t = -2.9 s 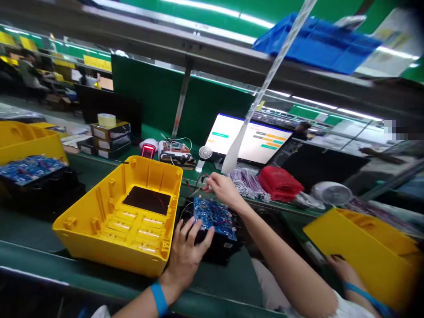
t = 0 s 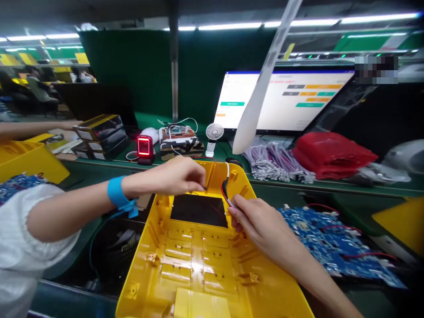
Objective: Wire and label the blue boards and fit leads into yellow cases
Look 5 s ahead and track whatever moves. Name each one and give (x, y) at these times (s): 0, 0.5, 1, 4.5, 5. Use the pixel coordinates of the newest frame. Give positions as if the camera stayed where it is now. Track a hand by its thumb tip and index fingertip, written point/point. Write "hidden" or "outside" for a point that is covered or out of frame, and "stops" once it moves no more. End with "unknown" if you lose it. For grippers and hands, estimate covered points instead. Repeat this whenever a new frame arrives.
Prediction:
left hand: (202, 189)/(200, 190) (198, 226)/(204, 225) (204, 229)/(202, 225) (194, 222)/(197, 218) (194, 228)/(196, 217)
right hand: (229, 205)/(236, 218) (234, 204)/(240, 219) (238, 211)/(238, 217) (235, 208)/(241, 219) unknown

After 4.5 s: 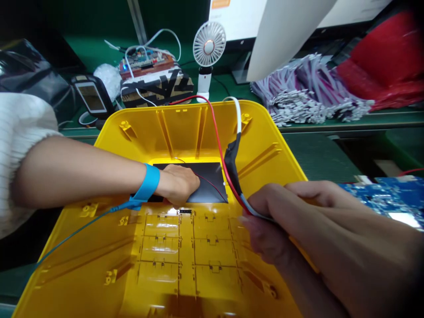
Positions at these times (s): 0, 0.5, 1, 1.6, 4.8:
red and white test leads: (232, 170) hidden hidden (232, 169) (341, 123)

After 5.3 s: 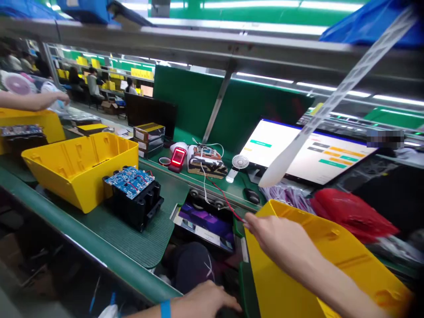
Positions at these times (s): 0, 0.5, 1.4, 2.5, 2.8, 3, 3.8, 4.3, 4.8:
yellow plastic case: (318, 269) outside stops
blue circuit board on black base: (131, 189) (131, 189) (131, 189) (205, 225) (205, 227) (206, 228) (207, 229) (207, 229) (205, 232)
red and white test leads: (262, 220) (242, 240) (253, 250) (263, 212) (237, 194) (214, 185) (204, 189) (203, 187) (205, 201)
green tray: (244, 287) (394, 307) stops
green tray: (126, 231) (126, 230) (167, 259) (201, 287) stops
left hand: outside/(240, 309) (138, 261)/(139, 240) (196, 303)/(190, 279) (202, 242)/(197, 220) (201, 242)/(190, 218) (200, 243)/(189, 219) (200, 242)/(189, 220) (199, 241)/(191, 221) (199, 242)/(183, 217)

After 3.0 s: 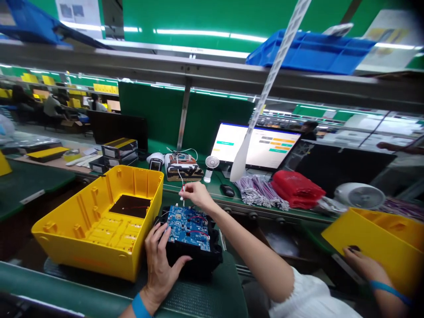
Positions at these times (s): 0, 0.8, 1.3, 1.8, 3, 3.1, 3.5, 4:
red and white test leads: (183, 190) (178, 197) (177, 195) (180, 205) (184, 200) stops
long white label strip: (265, 93) (265, 93) (265, 93) (265, 93) (265, 93) (290, 55) (281, 56) (285, 63)
left hand: (185, 250)/(170, 228) (185, 249)/(171, 229) (184, 248)/(172, 230) (184, 249)/(164, 228) (179, 253)/(170, 231) (183, 247)/(179, 224) (221, 164)/(222, 161) (251, 143)/(243, 141)
right hand: (179, 193)/(183, 196) (176, 197)/(177, 200) (173, 201)/(178, 203) (176, 212)/(177, 215) (224, 179)/(227, 169) (236, 163)/(243, 153) (248, 134)/(249, 133) (248, 138)/(249, 137)

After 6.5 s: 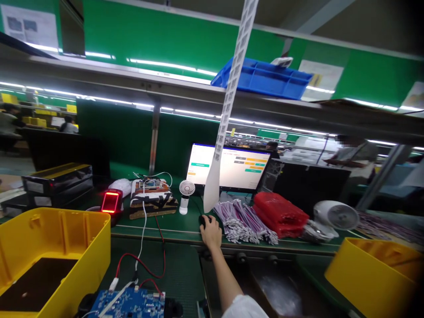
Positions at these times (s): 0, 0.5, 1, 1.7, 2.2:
blue circuit board on black base: (131, 305) (131, 305) outside outside outside
black computer mouse: (205, 221) (207, 228) (198, 242) stops
right hand: (204, 225)/(204, 216) (204, 236)/(200, 225) outside/(159, 280) outside/(153, 293) outside/(149, 293)

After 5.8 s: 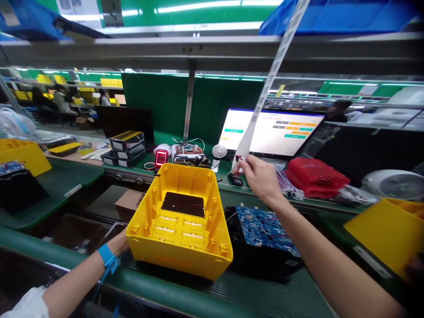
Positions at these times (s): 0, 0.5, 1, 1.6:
red and white test leads: (237, 164) (227, 170) (224, 189) (226, 188)
right hand: (240, 160)/(239, 169) (231, 174)/(234, 179) (226, 200)/(229, 211) (231, 200)/(231, 210)

